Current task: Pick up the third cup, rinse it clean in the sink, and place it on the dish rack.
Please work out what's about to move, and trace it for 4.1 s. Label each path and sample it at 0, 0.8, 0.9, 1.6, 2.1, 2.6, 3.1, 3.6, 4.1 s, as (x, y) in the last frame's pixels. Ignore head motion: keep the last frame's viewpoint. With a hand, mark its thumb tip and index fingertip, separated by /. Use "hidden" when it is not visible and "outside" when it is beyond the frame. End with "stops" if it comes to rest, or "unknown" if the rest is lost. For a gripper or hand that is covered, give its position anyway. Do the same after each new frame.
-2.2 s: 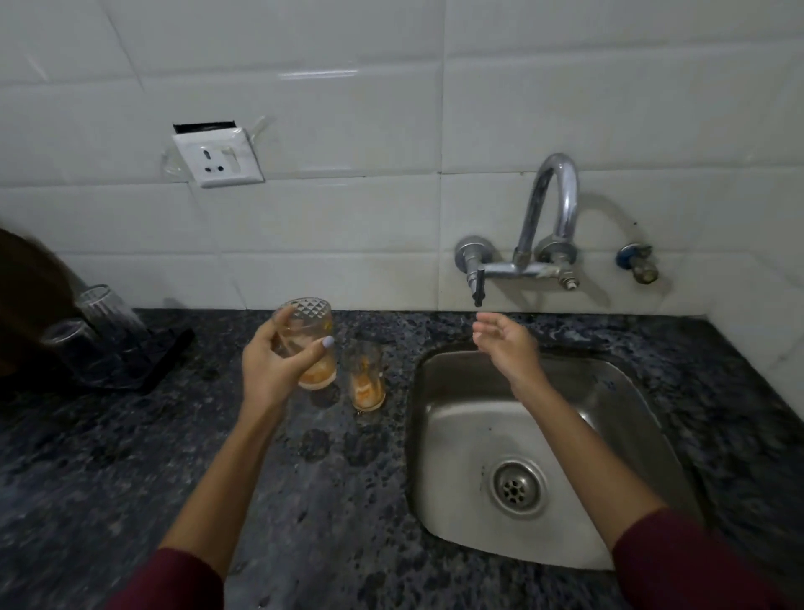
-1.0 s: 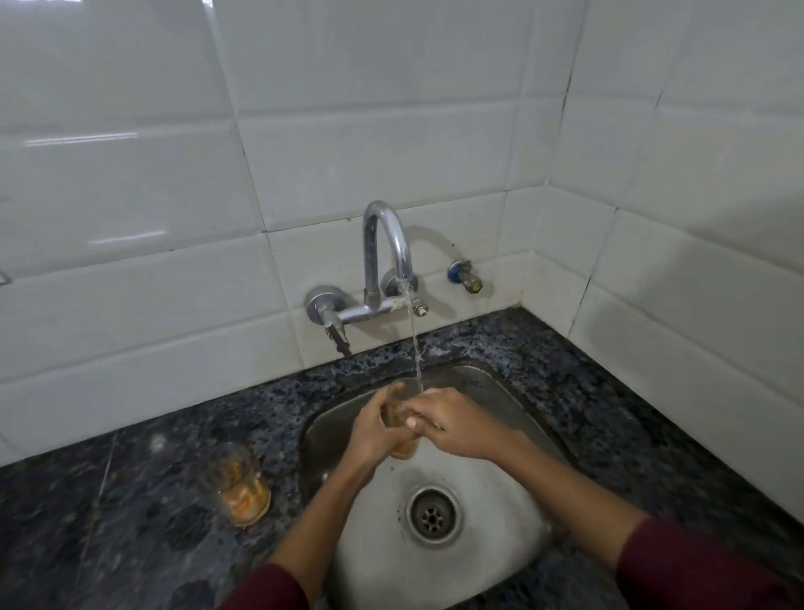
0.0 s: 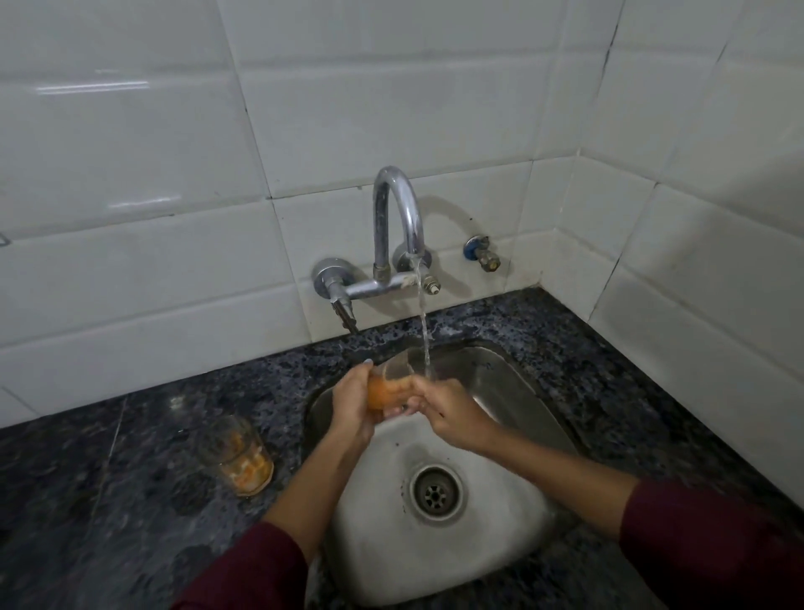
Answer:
short patterned clear glass: (394, 384) (393, 377) (393, 376) (397, 376) (395, 383) (404, 379) (406, 424) (415, 462) (415, 415)
left hand: (372, 362)/(382, 368) (372, 352)/(379, 363) (367, 354)/(375, 361) (371, 351)/(391, 362) (371, 350)/(383, 370) (374, 352)/(387, 376) (398, 385)/(416, 406) (415, 424)/(435, 454) (444, 415)/(427, 399)
right hand: (410, 399)/(393, 390) (402, 371)/(388, 373) (397, 390)/(379, 378) (413, 401)/(376, 387) (423, 404)/(401, 396) (416, 413)/(379, 399) (420, 411)/(416, 407) (426, 435)/(421, 435) (432, 377)/(418, 393)

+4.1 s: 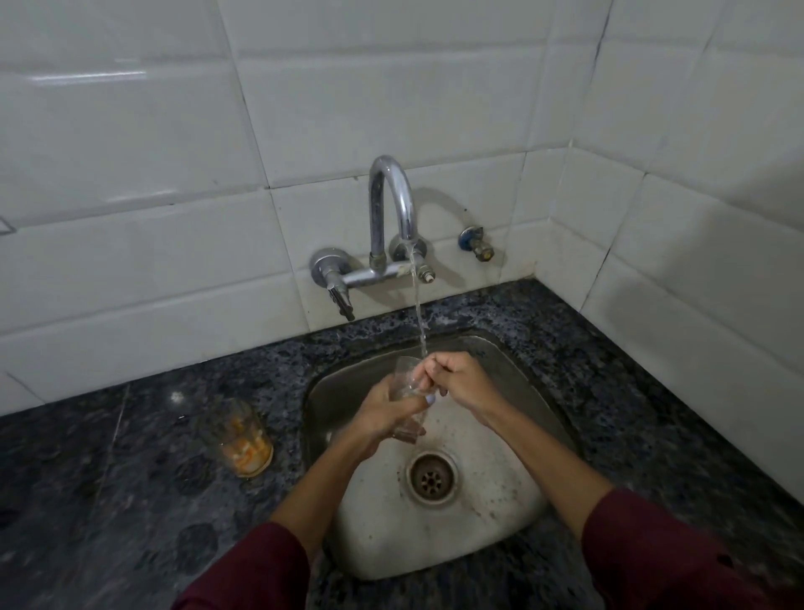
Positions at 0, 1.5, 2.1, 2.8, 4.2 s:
short patterned clear glass: (410, 399) (410, 364) (410, 365) (408, 369) (423, 383)
left hand: (438, 397)/(422, 384) (431, 371)/(398, 330) (432, 369)/(410, 335) (430, 375)/(400, 333) (410, 363)/(414, 370)
right hand: (426, 361)/(413, 377) (419, 338)/(410, 348) (423, 327)/(414, 345) (418, 330)/(411, 348) (409, 406)/(418, 335)

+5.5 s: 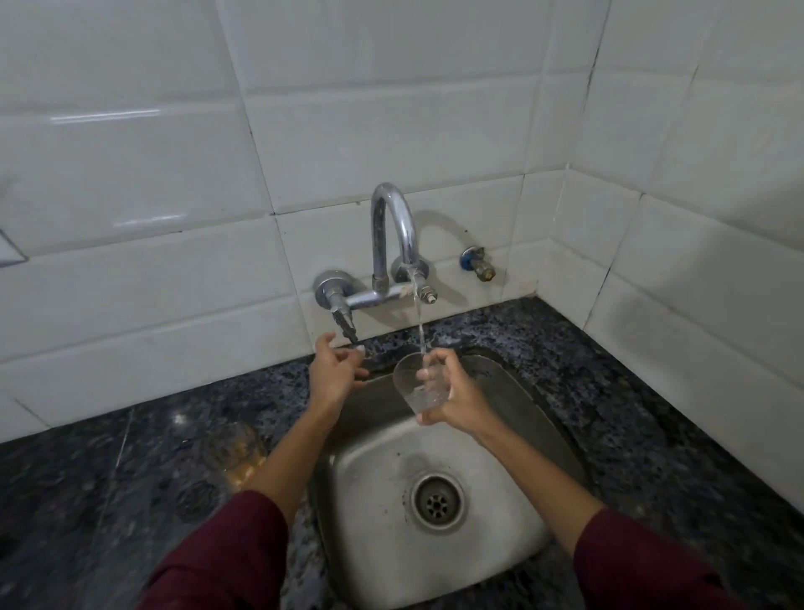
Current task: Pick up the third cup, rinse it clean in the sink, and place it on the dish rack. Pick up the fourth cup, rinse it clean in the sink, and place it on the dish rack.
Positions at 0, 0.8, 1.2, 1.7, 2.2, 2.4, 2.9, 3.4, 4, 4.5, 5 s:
short patterned clear glass: (422, 384) (430, 405) (429, 416) (372, 412) outside outside outside outside outside outside hidden
tall clear glass: (236, 455) (236, 455) (236, 455) (236, 455) (236, 455) (236, 455) (236, 455) (236, 455) (270, 456) (297, 443) (398, 433)
left hand: (357, 348)/(334, 331) (397, 432)/(387, 394) (446, 453)/(423, 421) (391, 446)/(368, 407) outside outside outside (175, 525)/(154, 472) (297, 457)/(266, 439) (325, 454)/(294, 422) (427, 437)/(409, 407)
right hand: (412, 424)/(424, 365) (450, 423)/(445, 373) (418, 429)/(420, 358) (355, 426)/(370, 387) outside outside outside (96, 464)/(76, 452) (343, 345)/(363, 331) (347, 325)/(355, 292) (415, 418)/(407, 418)

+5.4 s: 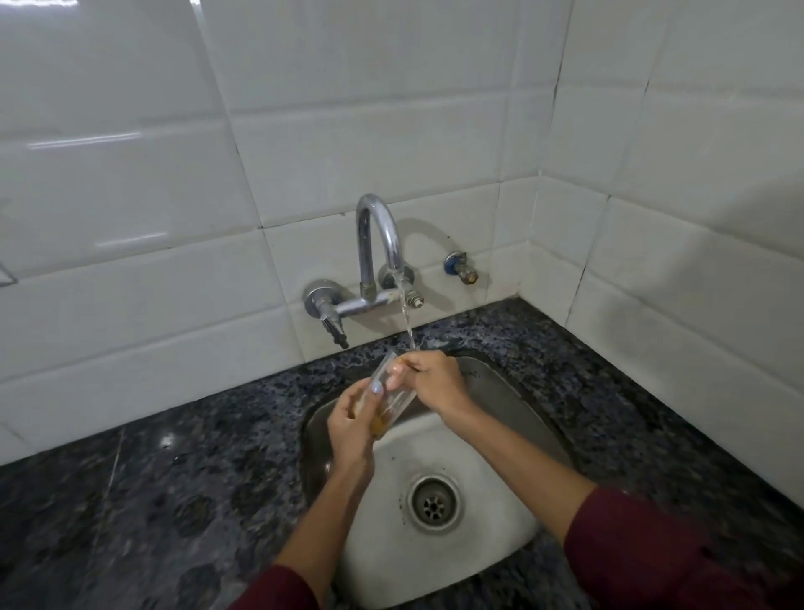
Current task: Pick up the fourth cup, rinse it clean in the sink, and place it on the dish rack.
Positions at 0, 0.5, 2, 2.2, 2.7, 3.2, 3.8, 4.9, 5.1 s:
tall clear glass: (387, 395) (394, 384) (386, 396) (390, 400) (381, 407) (385, 408) (398, 423) (406, 422) (409, 411)
left hand: (381, 386)/(374, 384) (366, 371)/(376, 372) (365, 368)/(377, 378) (372, 371)/(381, 381) (372, 380)/(387, 391) (370, 377)/(389, 395) (377, 392)/(391, 414) (429, 420)/(420, 401) (434, 415)/(405, 383)
right hand: (394, 368)/(387, 373) (398, 359)/(387, 364) (389, 422)/(365, 409) (419, 412)/(387, 405) (404, 429)/(392, 424) (399, 426)/(380, 422) (403, 411)/(399, 410) (417, 379)/(414, 396) (410, 369)/(410, 388)

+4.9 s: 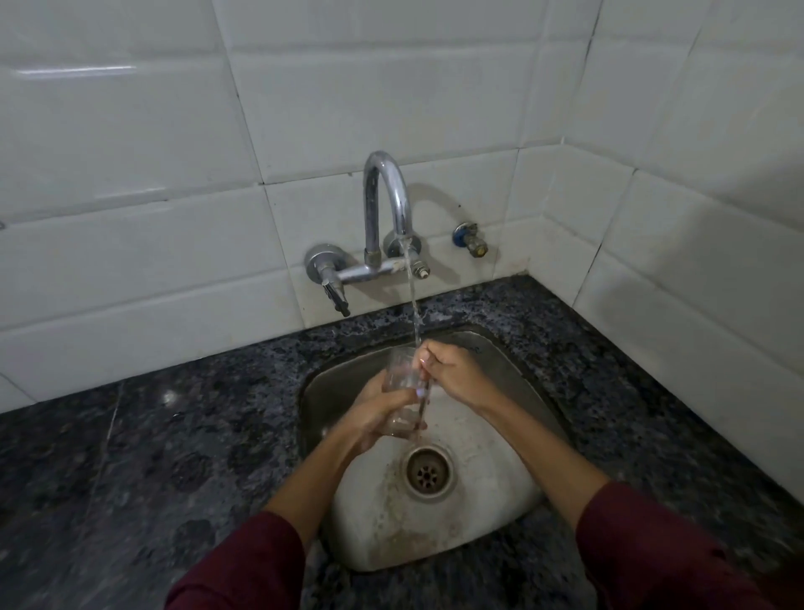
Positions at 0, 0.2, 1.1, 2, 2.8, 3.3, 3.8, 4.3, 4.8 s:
tall clear glass: (404, 394) (408, 383) (408, 371) (407, 356) (407, 367) (411, 394) (412, 429) (418, 377) (409, 370)
left hand: (428, 393)/(421, 374) (434, 388)/(405, 355) (427, 376)/(425, 359) (432, 366)/(397, 331) (429, 369)/(416, 344) (439, 384)/(395, 352) (422, 396)/(425, 424) (405, 357)/(407, 362) (401, 351)/(403, 361)
right hand: (419, 351)/(415, 368) (412, 341)/(411, 360) (426, 325)/(419, 342) (416, 326)/(406, 334) (422, 322)/(417, 340) (418, 356)/(403, 358) (428, 392)/(424, 396) (413, 409)/(412, 329) (412, 407)/(400, 326)

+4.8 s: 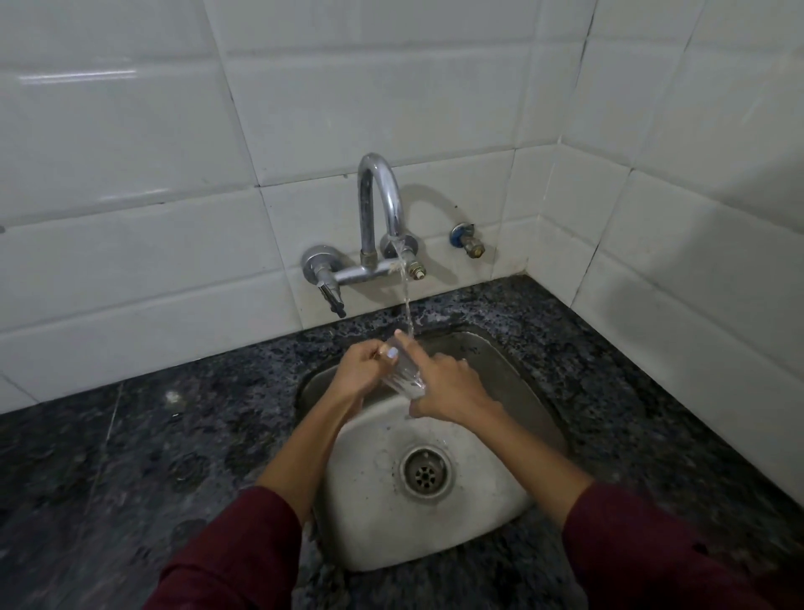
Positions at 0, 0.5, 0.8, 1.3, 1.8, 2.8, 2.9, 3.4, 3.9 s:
tall clear glass: (404, 371) (402, 358) (402, 352) (408, 381) (415, 368) (399, 384) (380, 388) outside outside
metal tap lever handle: (333, 299) (333, 299) (333, 299) (331, 297) (327, 284) (332, 301) (332, 301) hidden hidden
left hand: (396, 352)/(398, 362) (392, 347)/(393, 348) (371, 332)/(369, 318) (345, 301)/(321, 293) (339, 294)/(327, 291) (417, 411)/(392, 383) (401, 414)/(374, 383) outside outside
right hand: (407, 408)/(395, 327) (399, 395)/(396, 317) (390, 348)/(388, 339) (408, 416)/(399, 368) (416, 398)/(417, 338) (374, 398)/(395, 352) (354, 399)/(375, 355) outside outside

